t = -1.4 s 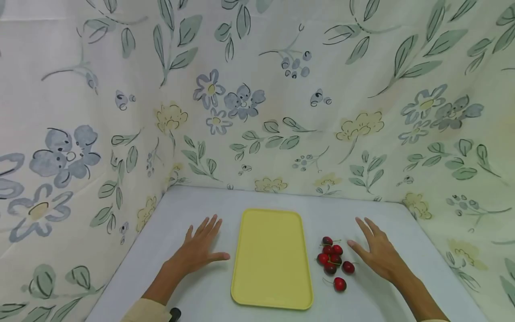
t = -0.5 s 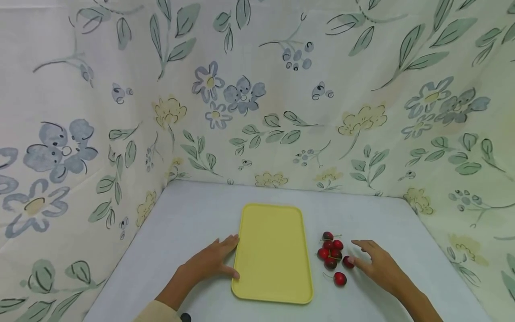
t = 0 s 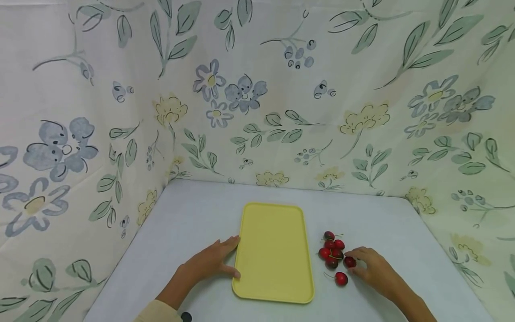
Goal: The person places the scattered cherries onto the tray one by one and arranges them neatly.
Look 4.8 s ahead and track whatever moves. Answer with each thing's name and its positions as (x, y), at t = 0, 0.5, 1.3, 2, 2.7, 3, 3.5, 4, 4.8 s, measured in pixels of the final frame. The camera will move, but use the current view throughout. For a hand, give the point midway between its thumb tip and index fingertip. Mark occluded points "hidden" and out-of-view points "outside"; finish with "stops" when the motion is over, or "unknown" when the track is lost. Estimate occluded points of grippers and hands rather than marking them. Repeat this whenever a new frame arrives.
dark red cherry: (349, 261) (351, 262) (351, 255) (340, 252) (319, 247) (309, 247) (294, 247) (283, 246) (267, 246)
right hand: (347, 266) (349, 267) (349, 259) (335, 252) (318, 252) (308, 252) (292, 252) (280, 251) (265, 250)

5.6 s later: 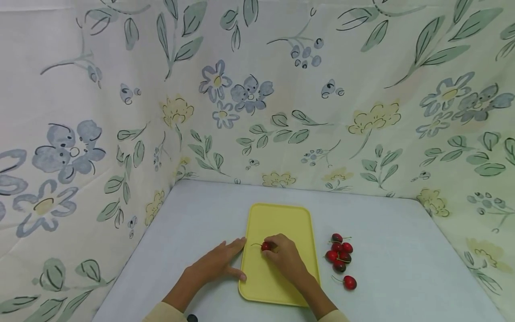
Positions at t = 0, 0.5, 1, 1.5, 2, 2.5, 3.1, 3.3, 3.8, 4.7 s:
right hand: (263, 249) (262, 250) (263, 251) (269, 251) (284, 253) (304, 259) (325, 264) (331, 266) (341, 270) (345, 283)

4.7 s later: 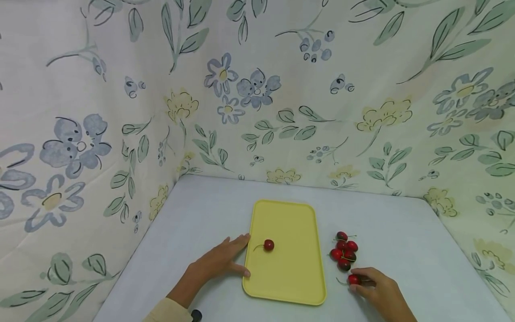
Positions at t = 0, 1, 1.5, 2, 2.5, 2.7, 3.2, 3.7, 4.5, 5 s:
red cherry: (353, 280) (351, 277) (339, 267) (326, 259) (313, 253) (308, 253) (295, 253) (285, 254) (270, 258) (269, 258)
right hand: (350, 282) (348, 280) (336, 269) (324, 263) (311, 258) (307, 257) (293, 256) (282, 257) (267, 262) (266, 262)

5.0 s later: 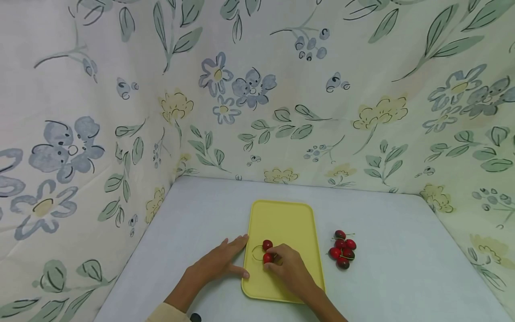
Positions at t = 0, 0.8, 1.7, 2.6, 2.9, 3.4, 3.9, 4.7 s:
right hand: (264, 263) (267, 260) (294, 258) (328, 258) (335, 259) (342, 262) (346, 264) (348, 260)

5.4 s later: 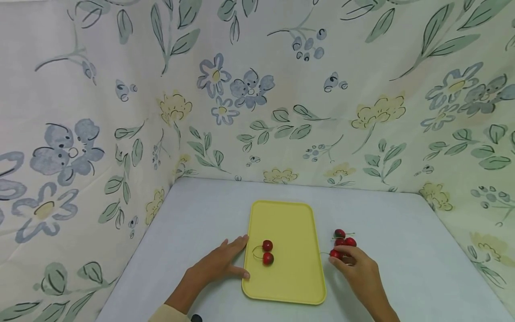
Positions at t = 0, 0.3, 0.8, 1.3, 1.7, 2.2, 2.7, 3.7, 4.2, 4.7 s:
red cherry: (335, 254) (328, 253) (317, 255) (305, 257) (296, 260) (285, 264) (276, 268) (269, 270) stops
right hand: (332, 256) (326, 255) (313, 256) (301, 259) (292, 263) (282, 267) (271, 272) (263, 274) (265, 272) (275, 268)

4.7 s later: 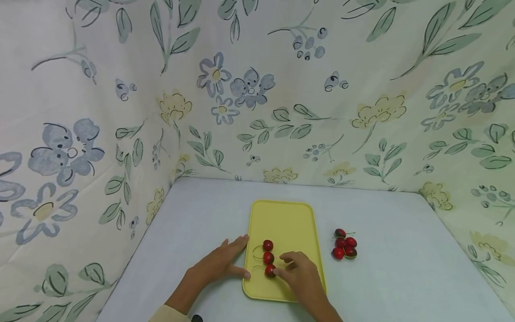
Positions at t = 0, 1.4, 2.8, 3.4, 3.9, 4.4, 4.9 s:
right hand: (276, 268) (325, 256) (331, 264) (336, 262) (341, 257) (338, 256) (331, 261)

